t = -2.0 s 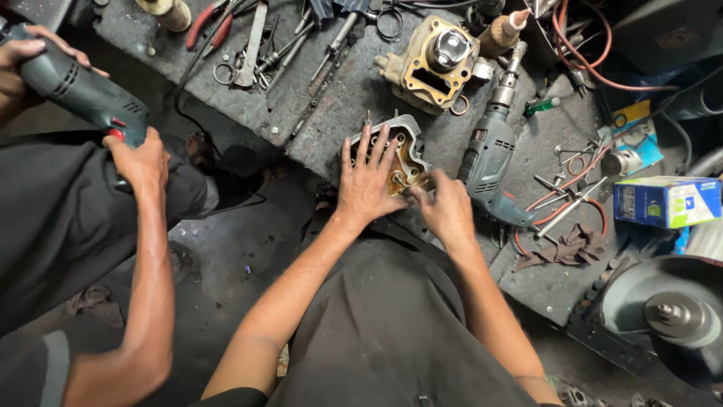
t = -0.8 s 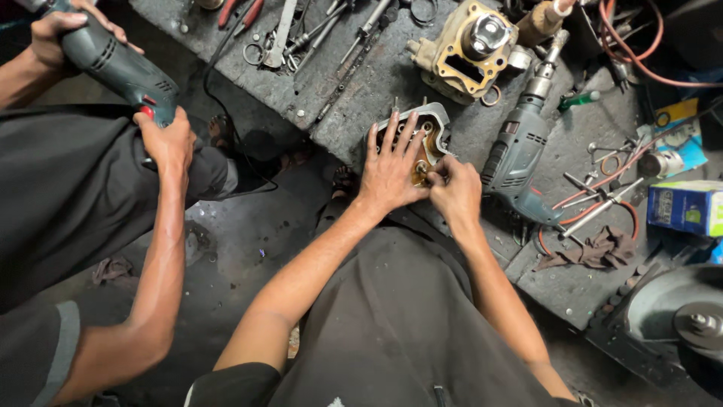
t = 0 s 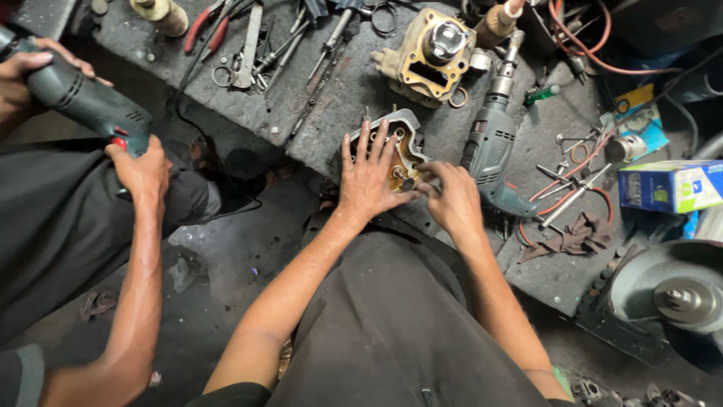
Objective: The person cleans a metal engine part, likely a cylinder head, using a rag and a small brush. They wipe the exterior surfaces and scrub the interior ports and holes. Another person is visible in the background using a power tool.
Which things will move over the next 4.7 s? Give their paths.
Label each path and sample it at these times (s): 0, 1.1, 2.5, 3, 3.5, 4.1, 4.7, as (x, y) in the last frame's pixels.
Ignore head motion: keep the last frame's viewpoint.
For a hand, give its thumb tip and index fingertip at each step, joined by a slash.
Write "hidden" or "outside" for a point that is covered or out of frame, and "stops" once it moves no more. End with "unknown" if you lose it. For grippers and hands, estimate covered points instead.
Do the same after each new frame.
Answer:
grey metal cylinder head: (387, 154) (388, 154) (388, 154) (386, 153) (387, 154) (402, 165) (403, 169)
thin metal cleaning tool: (412, 182) (406, 180) (408, 184) (402, 179) (437, 210) (525, 245) (544, 233)
dirty brown rag: (573, 237) (573, 237) (573, 237) (573, 237) (573, 237) (573, 237) (509, 222)
left hand: (418, 196)/(391, 133) (415, 196)/(393, 136) (413, 195)/(392, 137) (414, 196)/(391, 136) (414, 195)/(391, 137) (455, 175)/(462, 155) (515, 203)/(517, 209)
right hand: (414, 186)/(417, 173) (418, 190)/(420, 181) (418, 192)/(419, 184) (415, 190)/(418, 181) (458, 222)/(461, 211) (536, 262)/(551, 240) (529, 245)/(547, 238)

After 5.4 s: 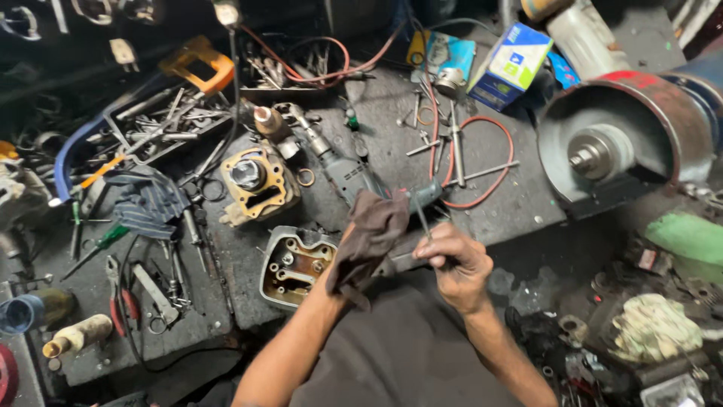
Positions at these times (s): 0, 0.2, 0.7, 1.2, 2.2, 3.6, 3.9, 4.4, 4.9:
grey metal cylinder head: (298, 268) (298, 268) (298, 268) (298, 268) (295, 267) (330, 285) stops
thin metal cleaning tool: (424, 222) (392, 237) (397, 246) (423, 261) (400, 228) hidden hidden hidden hidden
dirty brown rag: (366, 241) (364, 251) (376, 249) (350, 137) (357, 133) stops
left hand: (398, 235)/(400, 209) (396, 247)/(403, 227) (390, 222)/(392, 218) (313, 141)/(314, 111) (341, 248)/(331, 226) (334, 312)/(337, 295) (337, 307)/(336, 290) stops
right hand: (424, 247)/(422, 248) (411, 249)/(394, 247) (407, 263)/(414, 268) (452, 282)/(456, 290) (408, 247)/(406, 246) (329, 276)/(332, 266) (328, 279)/(331, 271) (344, 297)/(330, 288) (346, 304)/(328, 287)

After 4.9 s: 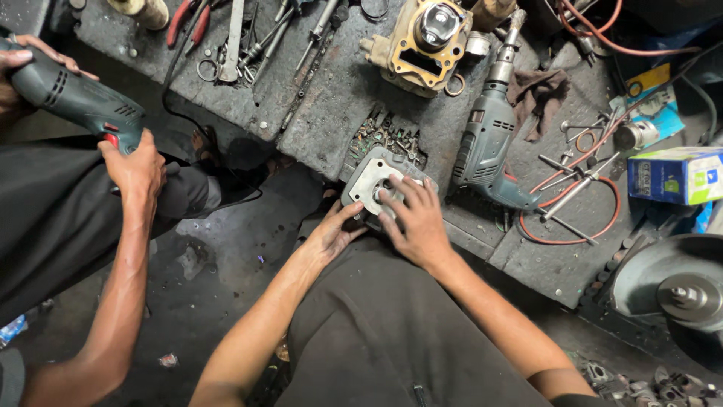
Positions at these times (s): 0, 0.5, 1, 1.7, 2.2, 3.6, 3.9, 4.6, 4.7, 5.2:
left hand: (357, 206)/(360, 194) (355, 205)/(356, 190) (355, 205)/(356, 192) (357, 204)/(359, 192) (357, 204)/(358, 193) (356, 207)/(359, 195) (355, 207)/(358, 195) (356, 212)/(333, 184) (359, 222)/(335, 184) (350, 214)/(327, 174)
right hand: (382, 217)/(382, 192) (379, 216)/(380, 197) (378, 205)/(381, 195) (380, 219)/(381, 198) (385, 218)/(382, 198) (379, 219)/(381, 196) (385, 218)/(387, 199) outside (607, 181)/(612, 164) (603, 104)/(613, 106)

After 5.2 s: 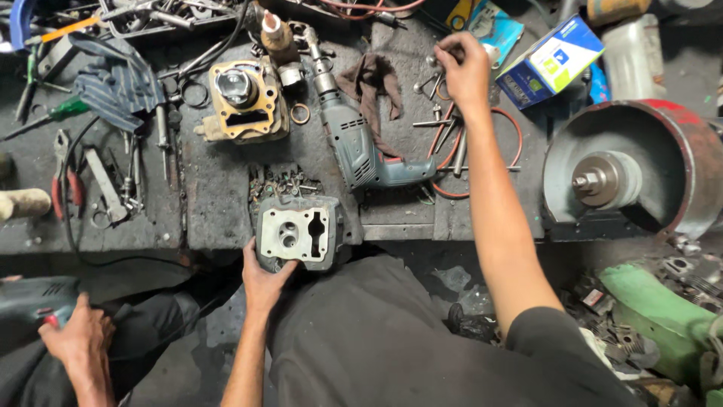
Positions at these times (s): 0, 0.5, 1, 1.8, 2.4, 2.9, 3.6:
grey metal cylinder head: (297, 234) (305, 239) (237, 372) outside outside outside outside
left hand: (295, 260)/(258, 237) (309, 269)/(270, 251) (266, 394)/(237, 376) outside outside outside outside
right hand: (434, 47)/(443, 44) (472, 68)/(477, 51) (290, 301)/(281, 276) outside outside outside outside

